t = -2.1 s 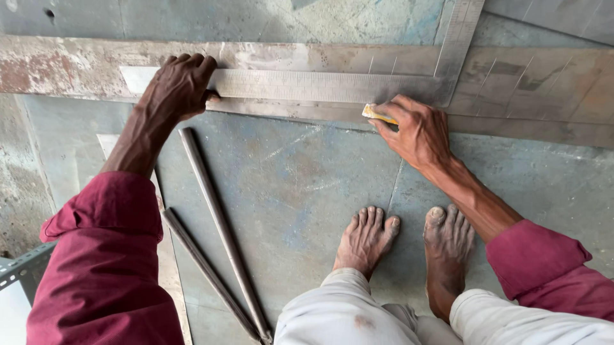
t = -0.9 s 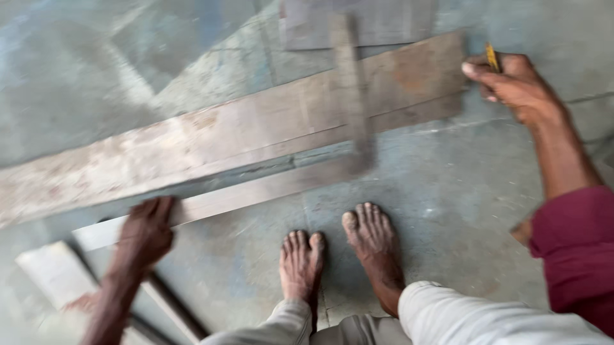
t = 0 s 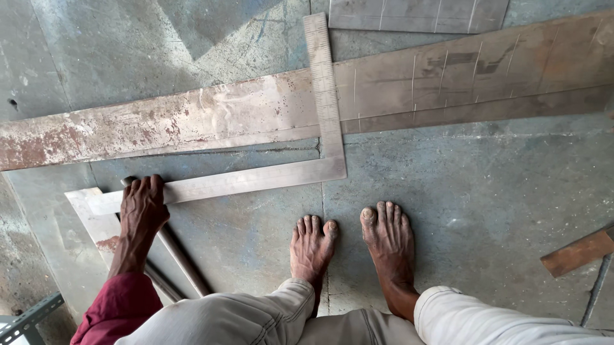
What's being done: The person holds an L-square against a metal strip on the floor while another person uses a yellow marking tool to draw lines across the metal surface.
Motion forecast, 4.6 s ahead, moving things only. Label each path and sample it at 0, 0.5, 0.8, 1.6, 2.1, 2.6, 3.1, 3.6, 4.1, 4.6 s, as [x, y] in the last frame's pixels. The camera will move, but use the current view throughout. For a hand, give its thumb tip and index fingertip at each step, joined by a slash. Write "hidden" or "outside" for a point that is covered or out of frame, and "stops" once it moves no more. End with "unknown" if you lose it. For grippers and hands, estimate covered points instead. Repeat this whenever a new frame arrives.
yellow marking blade: [505, 51] [483, 44] [458, 58] [399, 91] [349, 67] [357, 123] [418, 72] [358, 71] [367, 104] [365, 122]
left hand: [326, 232]/[324, 223] [335, 232]/[330, 222] [231, 207]/[232, 196] [154, 191]/[153, 180] stops
right hand: [376, 231]/[370, 207] [374, 219]/[372, 198] [383, 177]/[383, 161] [403, 107]/[403, 97] [359, 95]/[351, 69] [372, 132]/[363, 113] [425, 82]/[404, 67] [369, 91]/[368, 70] [378, 128]/[376, 94] [380, 149]/[372, 110]

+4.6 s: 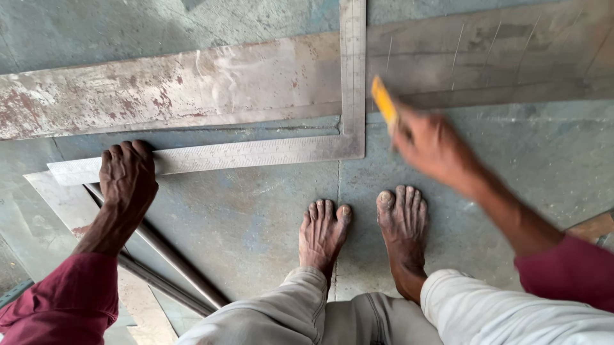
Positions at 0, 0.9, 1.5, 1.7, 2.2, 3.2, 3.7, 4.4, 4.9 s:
steel L-square ruler: [257, 152] [255, 154] [270, 147] [271, 145] [273, 143] [270, 145] [317, 146] [296, 138] [293, 141]
yellow marking blade: [384, 102] [370, 124] [463, 109] [437, 91] [396, 111] [388, 110] outside [574, 85] [449, 47]
left hand: [140, 173]/[134, 156] [139, 166]/[136, 158] [152, 161]/[152, 154] [153, 160]/[152, 151] [151, 159]/[148, 147] [157, 158]/[153, 149] [336, 214]/[330, 207] [338, 209]/[328, 202] [333, 214]/[330, 205]
right hand: [399, 132]/[392, 88] [378, 148]/[378, 113] [461, 137]/[469, 95] [442, 122]/[447, 79] [401, 139]/[400, 103] [399, 147]/[399, 117] outside [565, 97]/[557, 96] [450, 82]/[460, 44]

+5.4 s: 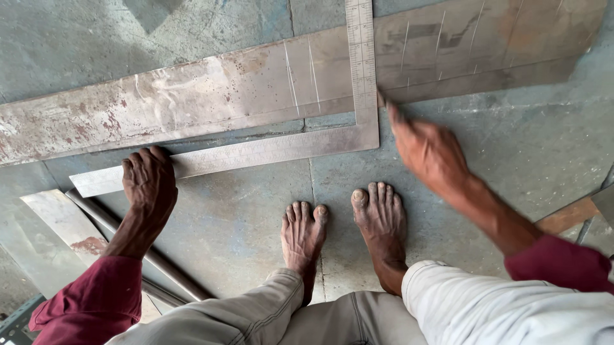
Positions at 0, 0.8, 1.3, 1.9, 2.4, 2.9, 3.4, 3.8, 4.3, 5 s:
steel L-square ruler: [272, 150] [275, 149] [290, 149] [290, 147] [291, 146] [293, 152] [295, 152] [291, 156] [282, 144] [281, 148]
yellow marking blade: [381, 100] [398, 32] [444, 101] [478, 87] [426, 39] [432, 91] [474, 85] [527, 41] [507, 46] [403, 104]
long rusty metal strip with scribed lines: [235, 86] [235, 86] [235, 86] [235, 86] [235, 86] [235, 86] [235, 86] [219, 100] [197, 94] [197, 94]
left hand: [313, 222]/[313, 213] [318, 219]/[318, 210] [319, 218]/[312, 215] [314, 219]/[306, 215] [315, 217]/[305, 208] [316, 221]/[311, 210] [210, 181]/[210, 169] [173, 181]/[175, 168] [175, 178]/[174, 166] [168, 179]/[164, 165]
right hand: [399, 127]/[393, 98] [405, 76]/[400, 45] [448, 129]/[452, 92] [479, 119]/[487, 84] [436, 71]/[436, 33] [441, 116]/[443, 79] [497, 117]/[497, 105] [556, 60]/[554, 59] [519, 58]/[511, 51] [422, 133]/[416, 108]

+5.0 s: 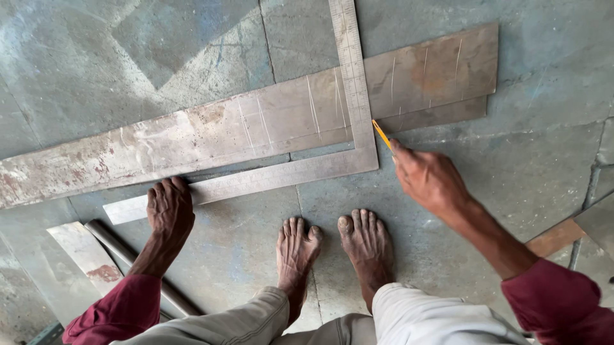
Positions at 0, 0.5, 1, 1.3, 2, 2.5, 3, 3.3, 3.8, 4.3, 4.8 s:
steel L-square ruler: [281, 175] [279, 174] hidden hidden hidden hidden hidden hidden [303, 172] hidden hidden
yellow marking blade: [383, 135] [381, 141] [462, 76] [458, 96] [396, 81] [388, 136] [393, 139] [474, 80] [378, 151] [432, 89] [400, 83]
long rusty metal strip with scribed lines: [203, 135] [203, 135] [200, 134] [192, 139] [190, 139] [190, 139] [190, 139] [198, 135] [186, 140] stops
right hand: [402, 161]/[396, 139] [394, 165]/[391, 143] [472, 102]/[476, 99] [473, 120]/[473, 114] [406, 108]/[407, 86] [404, 161]/[401, 134] [407, 167]/[406, 150] [481, 102]/[483, 103] [396, 164]/[404, 166] [433, 116]/[440, 101] [413, 118]/[415, 84]

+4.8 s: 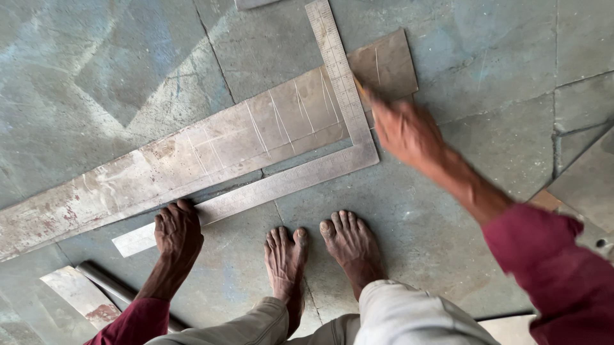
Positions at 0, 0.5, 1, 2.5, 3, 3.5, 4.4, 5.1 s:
steel L-square ruler: hidden hidden hidden [280, 195] [275, 196] [271, 191] [188, 172] [148, 168]
yellow marking blade: [361, 88] [354, 63] [410, 75] [370, 93] [357, 143] [350, 122] hidden hidden
long rusty metal strip with scribed lines: [163, 169] [163, 169] [167, 169] [138, 183] [138, 183] [138, 183] [163, 189] [218, 167]
long plain metal strip: [259, 162] [259, 162] [259, 162] [259, 162] [259, 162] [259, 162] [259, 162] [329, 179]
right hand: [379, 118]/[374, 87] [374, 106]/[366, 79] [423, 87]/[426, 88] [379, 114]/[380, 89] [371, 163]/[367, 138] [361, 151]/[360, 126] [358, 114]/[371, 100] [352, 243]/[354, 233]

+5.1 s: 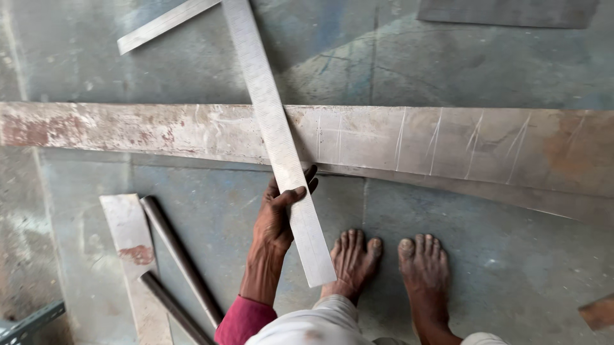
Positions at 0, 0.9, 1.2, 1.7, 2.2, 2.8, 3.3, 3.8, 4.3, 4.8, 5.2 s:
steel L-square ruler: [267, 103] [420, 38] [503, 63] [412, 91] [346, 134] [351, 151] [327, 187] [314, 191] [323, 189] [325, 183] [320, 189]
yellow marking blade: hidden outside [549, 232] [500, 150] [444, 56] [430, 96] [419, 126] [416, 160] [423, 160] stops
long rusty metal strip with scribed lines: [307, 134] [466, 30] [387, 28] [352, 107] stops
long plain metal strip: [422, 182] [421, 79] [427, 183] [328, 119] stops
left hand: [304, 196]/[296, 164] [404, 88]/[411, 52] [510, 72]/[507, 35] [372, 143]/[381, 128] [248, 205]/[242, 189] [335, 254]/[331, 232] [355, 257]/[354, 239] [356, 255]/[360, 239] [355, 261]/[364, 238] [356, 262]/[366, 234] [361, 257]/[366, 235]
right hand: [410, 253]/[414, 245] [601, 231]/[606, 231] [524, 229]/[524, 238] [433, 179]/[428, 171] [369, 267]/[354, 242] [370, 254]/[366, 239] [402, 139]/[420, 132] [423, 168]/[426, 158] [429, 168]/[432, 157] [426, 169]/[434, 164] [432, 165]/[438, 160]

